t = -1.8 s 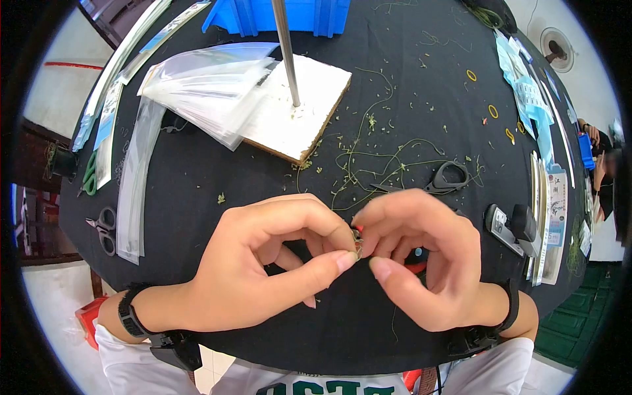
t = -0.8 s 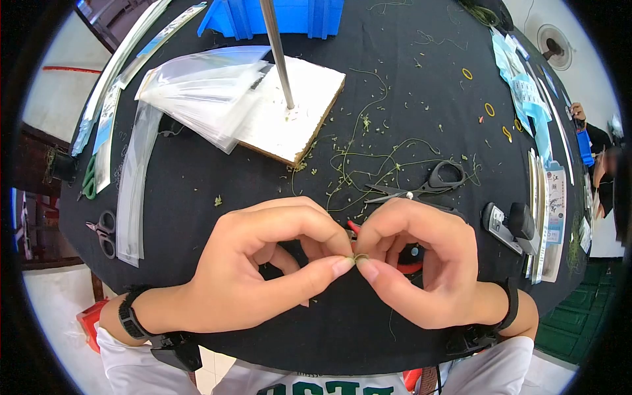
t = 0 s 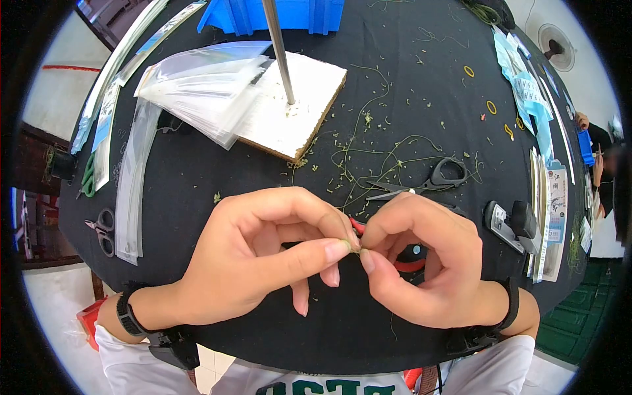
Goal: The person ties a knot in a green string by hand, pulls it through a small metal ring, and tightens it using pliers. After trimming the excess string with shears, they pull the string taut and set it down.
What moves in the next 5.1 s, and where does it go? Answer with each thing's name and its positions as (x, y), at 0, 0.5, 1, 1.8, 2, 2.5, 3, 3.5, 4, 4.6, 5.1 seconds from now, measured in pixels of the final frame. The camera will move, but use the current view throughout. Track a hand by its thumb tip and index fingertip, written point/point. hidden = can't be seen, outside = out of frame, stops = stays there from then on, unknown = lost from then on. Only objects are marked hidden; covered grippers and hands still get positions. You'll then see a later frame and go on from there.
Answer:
green string: (357, 250) (356, 256) (346, 254) (358, 252) (352, 251) (364, 259) (358, 245) (358, 229) (412, 186) (524, 162) (489, 168)
left hand: (337, 245)/(337, 239) (341, 257)/(330, 248) (336, 259)/(328, 247) (335, 268)/(336, 248) (333, 251)/(329, 240) (339, 250)/(328, 248) (324, 249)/(318, 245) (306, 227)/(304, 223) (291, 213)/(289, 216) (309, 228)/(329, 188) (306, 219)/(313, 215)
right hand: (369, 260)/(370, 241) (368, 257)/(373, 238) (358, 256)/(359, 246) (371, 245)/(374, 232) (363, 250)/(371, 238) (380, 242)/(382, 224) (382, 232)/(381, 232) (391, 234)/(377, 237) (524, 159)/(494, 173) (599, 128)/(588, 138) (563, 156)/(560, 158)

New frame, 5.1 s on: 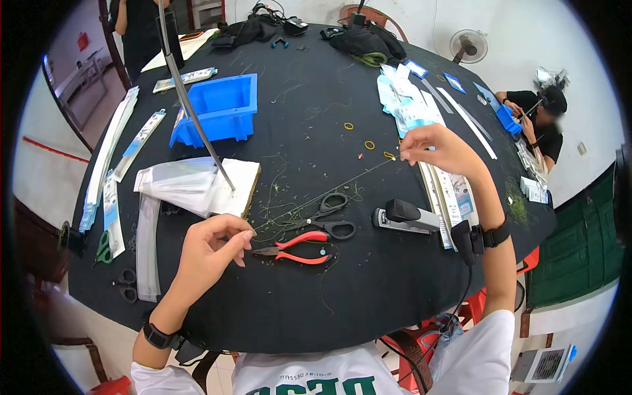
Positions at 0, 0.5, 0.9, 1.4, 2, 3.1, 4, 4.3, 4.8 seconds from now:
green string: (328, 192) (326, 197) (317, 199) (310, 205) (318, 199) (324, 197) (325, 233) (334, 241) (375, 217)
left hand: (247, 235)/(251, 235) (248, 229)/(251, 230) (246, 228)/(249, 228) (245, 228)/(249, 229) (246, 229)/(247, 227) (247, 230)/(248, 230) (298, 248)/(308, 231) (316, 260)/(327, 255) (311, 266)/(313, 270)
right hand: (406, 157)/(406, 159) (400, 166)/(400, 167) (384, 167)/(382, 162) (369, 185)/(370, 181) (391, 147)/(387, 143) (397, 164)/(396, 163) (350, 235)/(335, 233) (354, 246)/(344, 244) (453, 180)/(453, 167)

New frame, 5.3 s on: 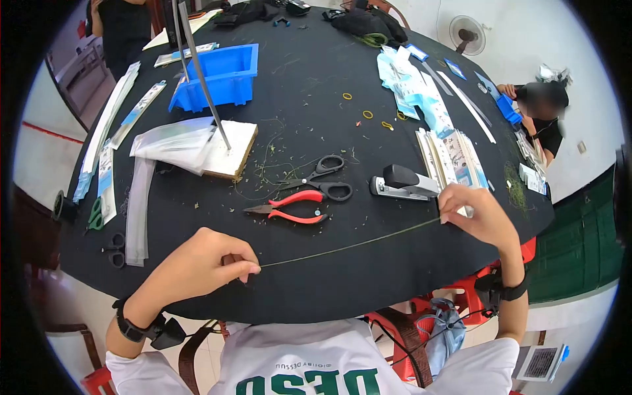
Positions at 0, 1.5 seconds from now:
green string: (354, 245) (335, 249)
left hand: (254, 268)/(253, 270) (166, 184)/(161, 167)
right hand: (447, 217)/(446, 209) (454, 191)/(452, 188)

